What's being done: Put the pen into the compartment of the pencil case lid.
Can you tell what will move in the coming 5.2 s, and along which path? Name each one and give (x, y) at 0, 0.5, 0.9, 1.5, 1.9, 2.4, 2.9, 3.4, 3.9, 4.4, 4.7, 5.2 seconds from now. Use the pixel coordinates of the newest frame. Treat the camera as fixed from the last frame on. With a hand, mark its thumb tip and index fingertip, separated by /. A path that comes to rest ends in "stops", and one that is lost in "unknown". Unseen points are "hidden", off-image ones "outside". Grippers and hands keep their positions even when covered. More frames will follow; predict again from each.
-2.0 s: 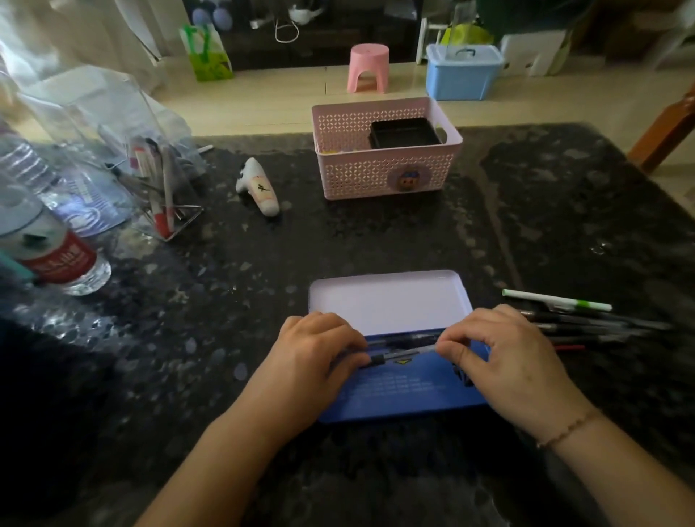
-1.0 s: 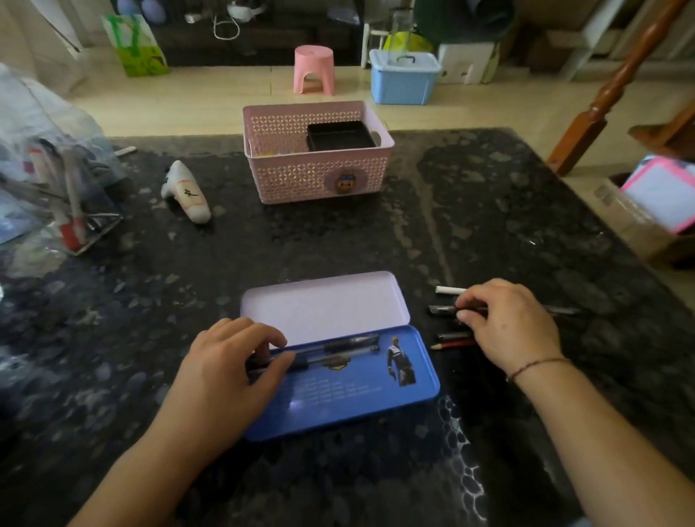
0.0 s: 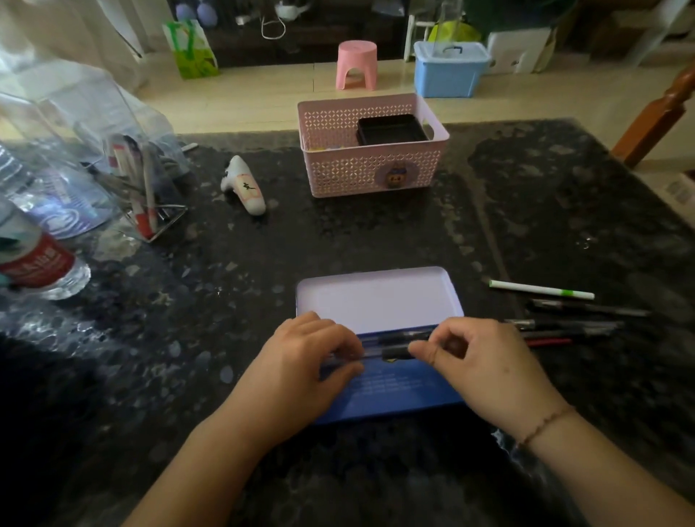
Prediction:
black gel pen: (586, 310) (586, 310) (586, 310) (588, 306) (582, 307) (375, 382) (367, 368) (379, 368) (378, 371) (371, 373) (370, 373) (376, 371)
black gel pen: (556, 324) (556, 324) (556, 324) (556, 324) (556, 324) (556, 324) (556, 324) (554, 324) (538, 257) (411, 368) (399, 385) (386, 387)
left hand: (365, 364)/(363, 359) (358, 368)/(357, 368) (362, 369)/(357, 368) (363, 367)/(360, 358) (345, 344)/(350, 331) (314, 330)/(330, 324) (350, 371)/(355, 342) (352, 383)/(347, 375) (358, 384)/(340, 383) (351, 384)/(337, 372) (346, 386)/(340, 373) (356, 401)/(349, 388)
right hand: (406, 342)/(432, 360) (399, 342)/(441, 346) (401, 344)/(432, 344) (587, 310)/(585, 293) (581, 310)/(580, 304) (375, 396)/(372, 381) (379, 376)/(387, 369) (520, 331)/(511, 315) (537, 264)/(524, 240) (444, 360)/(445, 345) (434, 395)/(430, 388) (417, 390)/(420, 377)

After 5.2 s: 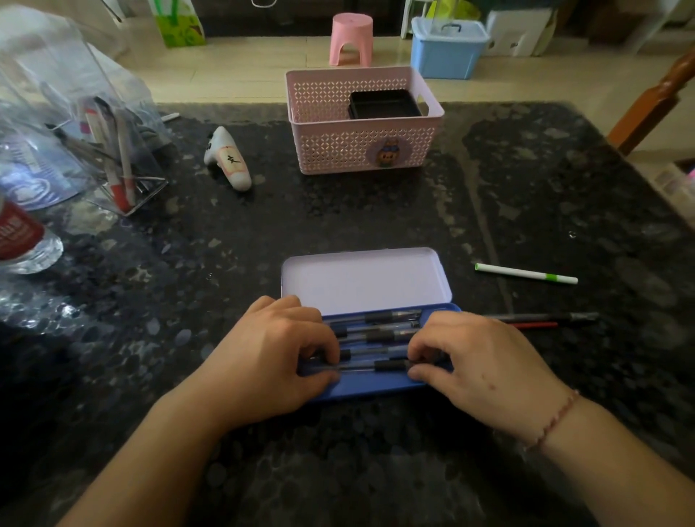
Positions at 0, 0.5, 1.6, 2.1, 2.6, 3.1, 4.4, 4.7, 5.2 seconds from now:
black gel pen: (540, 317) (540, 317) (499, 249) (567, 250) (359, 374) stops
white pen with green band: (526, 274) (526, 274) (526, 274) (526, 274) (526, 274) (526, 274) (356, 388) stops
red pencil: (525, 325) (525, 325) (525, 325) (525, 325) (525, 325) (525, 325) (525, 325) (515, 327) (352, 378)
left hand: (341, 380)/(334, 368) (350, 375)/(339, 363) (362, 372)/(349, 366) (360, 370)/(342, 365) (300, 303)/(302, 309) (326, 359)/(332, 353) (342, 341)/(336, 284) (307, 299)/(288, 259) (291, 281)/(285, 257)
right hand: (403, 370)/(407, 357) (407, 350)/(422, 345) (512, 265)/(494, 246) (592, 224)/(602, 194) (337, 377)/(321, 359) (375, 372)/(381, 370) (412, 367)/(400, 349) (530, 345)/(529, 327) (383, 381)/(384, 374)

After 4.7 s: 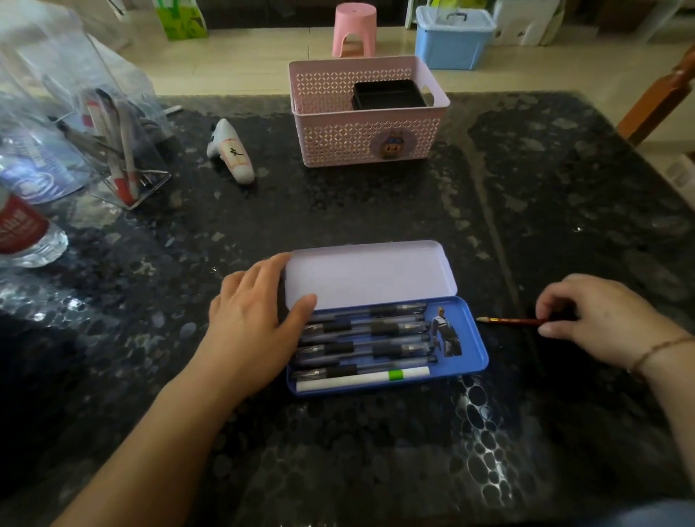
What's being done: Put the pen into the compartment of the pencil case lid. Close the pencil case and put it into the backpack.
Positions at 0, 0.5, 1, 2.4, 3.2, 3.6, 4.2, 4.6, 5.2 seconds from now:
blue tin pencil case: (379, 315) (379, 315) (385, 310) outside hidden hidden hidden hidden hidden
red pencil: (521, 321) (357, 370) (374, 370) hidden hidden hidden hidden hidden hidden
left hand: (311, 292)/(292, 252) (295, 273)/(288, 250) (257, 237)/(273, 233) outside unknown
right hand: (536, 338)/(536, 321) (387, 374)/(388, 367) (504, 235)/(483, 233) outside unknown

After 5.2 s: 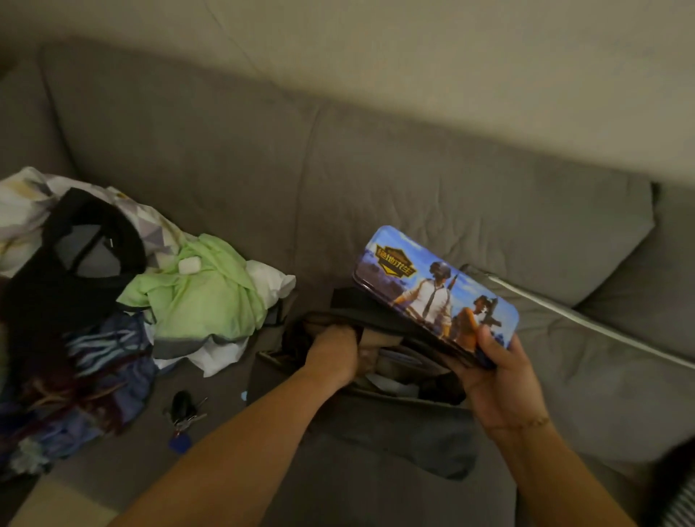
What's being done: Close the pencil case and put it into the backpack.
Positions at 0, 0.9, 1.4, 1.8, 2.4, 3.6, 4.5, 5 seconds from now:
blue tin pencil case: (437, 296) (512, 333) (493, 337) (423, 312) (379, 340) hidden hidden hidden
dark gray backpack: (369, 391) (391, 359) (387, 355) (376, 361) (370, 385) (380, 380) (386, 384) (382, 385)
left hand: (365, 345)/(353, 333) (403, 334)/(416, 291) (392, 355)/(406, 284) (377, 379)/(385, 291) (370, 382)/(367, 373) (357, 344)/(354, 343) (373, 346)/(367, 328) (368, 358)/(372, 335)
right hand: (482, 330)/(478, 308) (552, 384)/(544, 347) (538, 366)/(571, 331) (438, 331)/(436, 283) (403, 374)/(388, 326) (357, 391)/(347, 356) (382, 348)/(390, 342) (380, 360)/(388, 350)

